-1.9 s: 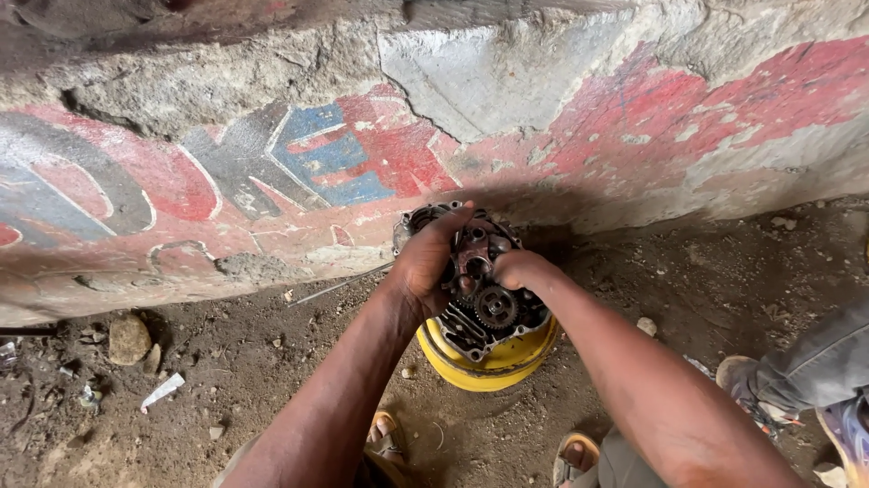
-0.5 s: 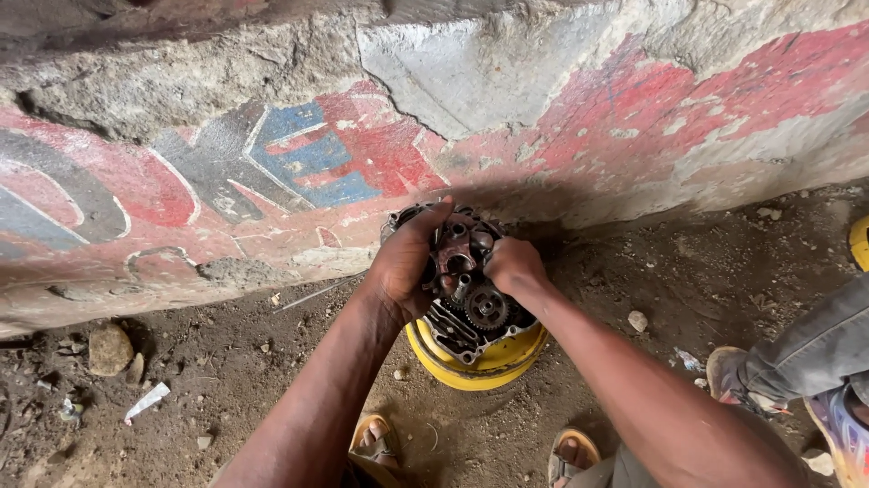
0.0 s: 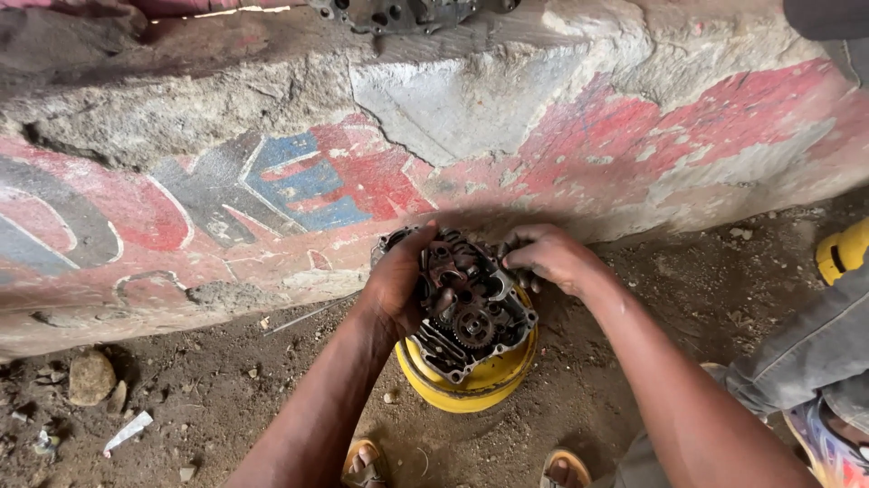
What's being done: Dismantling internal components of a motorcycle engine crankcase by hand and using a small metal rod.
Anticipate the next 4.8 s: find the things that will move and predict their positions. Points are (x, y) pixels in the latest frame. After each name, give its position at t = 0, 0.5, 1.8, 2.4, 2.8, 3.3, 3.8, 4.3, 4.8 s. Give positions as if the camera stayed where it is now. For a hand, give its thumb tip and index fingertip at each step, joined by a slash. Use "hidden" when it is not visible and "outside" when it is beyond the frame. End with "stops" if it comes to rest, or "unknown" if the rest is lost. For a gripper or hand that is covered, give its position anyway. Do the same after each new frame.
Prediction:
bunch of metal shift forks: (441, 274) (446, 264) (450, 257) (442, 247) (453, 259) (474, 247) (478, 242) (482, 237) (485, 235)
short metal rod: hidden hidden hidden hidden (460, 251) (434, 471) stops
left hand: (436, 219)/(451, 248) (441, 224)/(463, 247) (435, 215)/(465, 214) (374, 201)/(456, 211) (384, 194)/(465, 209) (409, 180)/(473, 198) (386, 180)/(438, 199) (372, 182)/(419, 199) (384, 186)/(419, 206)
right hand: (512, 251)/(510, 248) (471, 243)/(464, 230) (496, 196)/(496, 220) (496, 198)/(483, 222) (475, 191)/(468, 214) (470, 208)/(463, 227) (511, 192)/(466, 219) (523, 180)/(467, 212) (534, 177)/(461, 209)

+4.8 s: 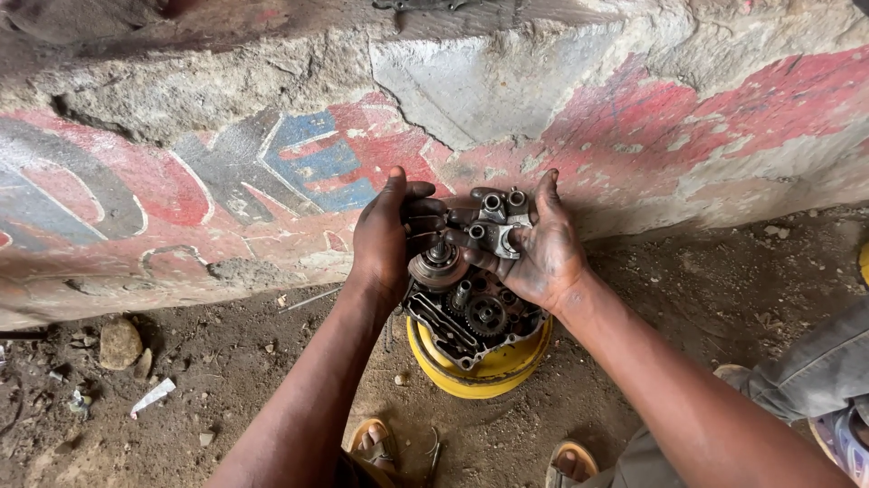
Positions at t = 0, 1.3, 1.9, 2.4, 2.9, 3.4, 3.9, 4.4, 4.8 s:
left hand: (397, 168)/(432, 190) (469, 226)/(456, 213) (483, 239)/(458, 199) (476, 234)/(470, 202) (469, 229)/(470, 198) (473, 228)/(472, 197) (490, 242)/(473, 204) (507, 251)/(460, 173) (511, 261)/(494, 209)
right hand: (553, 163)/(475, 195) (557, 161)/(479, 186) (547, 156)/(484, 192) (518, 167)/(490, 189) (508, 209)/(477, 193) (507, 211)/(474, 195) (515, 188)/(488, 195) (520, 165)/(494, 182) (547, 155)/(509, 184)

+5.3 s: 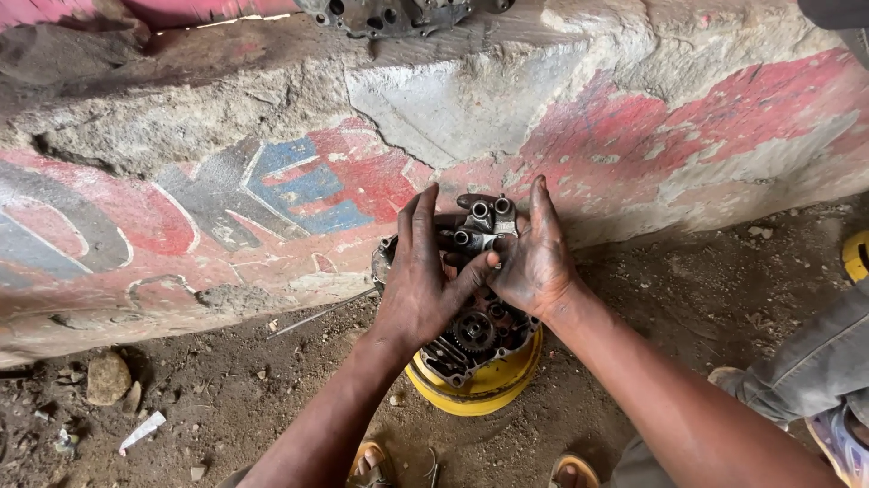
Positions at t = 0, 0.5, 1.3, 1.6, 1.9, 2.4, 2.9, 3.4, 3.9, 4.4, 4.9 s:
bunch of metal shift forks: (485, 226) (483, 232) (421, 254) (408, 263) (433, 262) (421, 245) (419, 259) (444, 272) hidden hidden hidden
short metal rod: (434, 476) (434, 476) (434, 476) (434, 476) (434, 476) (435, 465) (433, 442) (473, 245) (409, 219) (419, 234) (424, 243)
left hand: (497, 257)/(437, 184) (444, 214)/(408, 204) (397, 206)/(421, 222) (396, 217)/(411, 228) (408, 212)/(443, 227) (400, 198)/(436, 219) (406, 219)/(424, 223) (451, 232)/(459, 249) (431, 215)/(422, 210) (445, 247)/(442, 235) (450, 253)/(446, 241)
right hand: (530, 160)/(481, 191) (544, 167)/(486, 191) (513, 330)/(530, 330) outside (435, 487)/outside (427, 487)/outside (441, 462)/(459, 467) (484, 280)/(483, 246) (496, 287)/(482, 274) (469, 354)/(468, 310) (442, 313)/(434, 299)

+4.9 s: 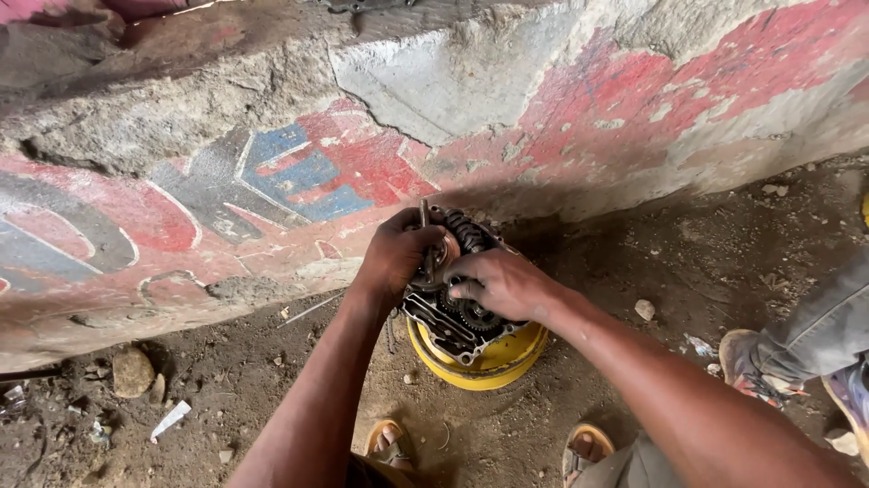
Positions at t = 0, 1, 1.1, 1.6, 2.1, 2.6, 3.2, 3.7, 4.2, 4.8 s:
short metal rod: (425, 222) (498, 213) (495, 209) (493, 206) (501, 210) (524, 213) (490, 236) hidden hidden hidden
left hand: (451, 231)/(447, 219) (551, 211)/(493, 204) (547, 220)/(489, 200) (493, 238)/(490, 204) (485, 199)/(486, 194) (533, 162)/(546, 200) (437, 174)/(428, 196) (462, 202)/(446, 208) (471, 282)/(485, 273) (497, 369)/(488, 379)
right hand: (447, 291)/(439, 278) (510, 212)/(493, 218) (519, 211)/(500, 213) (500, 201)/(487, 215) (501, 190)/(487, 217) (503, 216)/(502, 219) (502, 250)/(504, 235) (510, 264)/(514, 253) (499, 328)/(490, 294) (470, 322)/(473, 296)

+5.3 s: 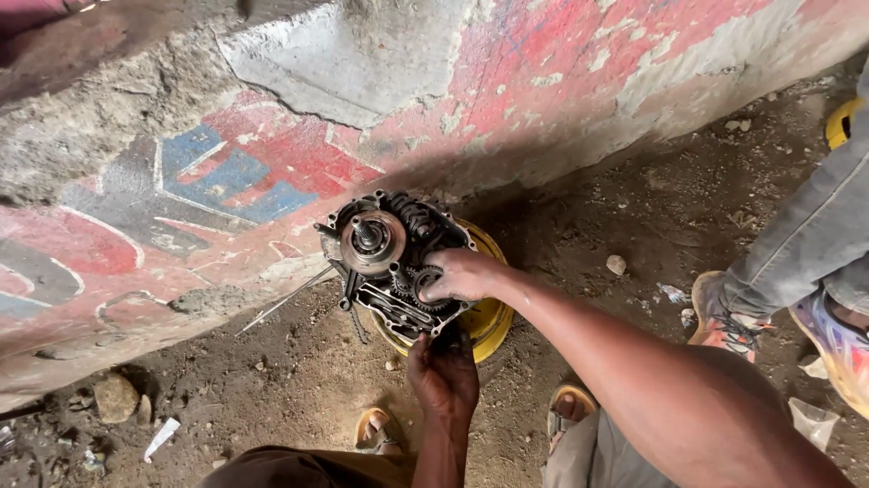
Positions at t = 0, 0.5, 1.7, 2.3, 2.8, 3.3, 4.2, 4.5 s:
open engine crankcase half: (402, 264) (393, 271) (392, 276) (393, 276) (390, 275) stops
transmission gear and shaft cluster: (422, 285) (407, 290) (397, 299) (392, 300) (384, 302) (384, 305) stops
left hand: (425, 335)/(429, 331) (412, 331)/(418, 327) (410, 325)/(421, 312) (410, 327)/(415, 309) (410, 325)/(419, 310) (409, 325)/(423, 307) (416, 325)/(425, 305) (417, 324)/(426, 306)
right hand: (423, 299)/(426, 261) (410, 301)/(417, 288) (400, 310)/(413, 268) (394, 300)/(420, 258) (379, 275)/(381, 269) (381, 276)/(378, 272) (382, 271)/(407, 276) (378, 274)/(422, 289)

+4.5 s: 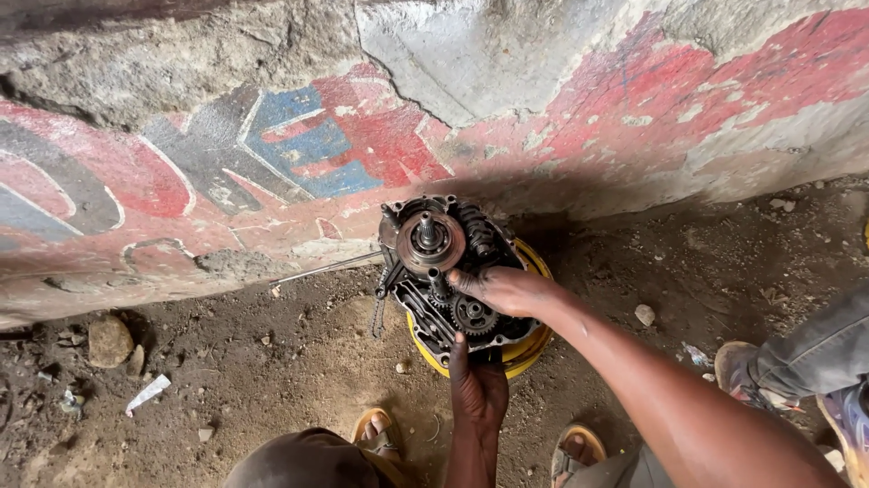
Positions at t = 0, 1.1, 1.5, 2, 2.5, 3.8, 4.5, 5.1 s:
open engine crankcase half: (455, 278) (461, 275) (459, 275) (458, 273) (459, 274) (477, 285) stops
transmission gear and shaft cluster: (466, 309) (468, 309) (467, 307) (469, 307) (467, 312) (442, 305) (446, 310) (454, 306)
left hand: (463, 331)/(470, 315) (458, 334)/(468, 311) (460, 333)/(467, 315) (461, 332)/(468, 313) (460, 339)/(466, 315) (416, 337)/(426, 343) (447, 276)/(424, 272) (437, 282)/(426, 294)
right hand: (447, 273)/(473, 297) (455, 296)/(484, 308) (459, 297)/(462, 298) (460, 296)/(478, 304) (460, 303)/(494, 302) (436, 295)/(468, 285) (441, 294)/(457, 291) (439, 287)/(463, 283)

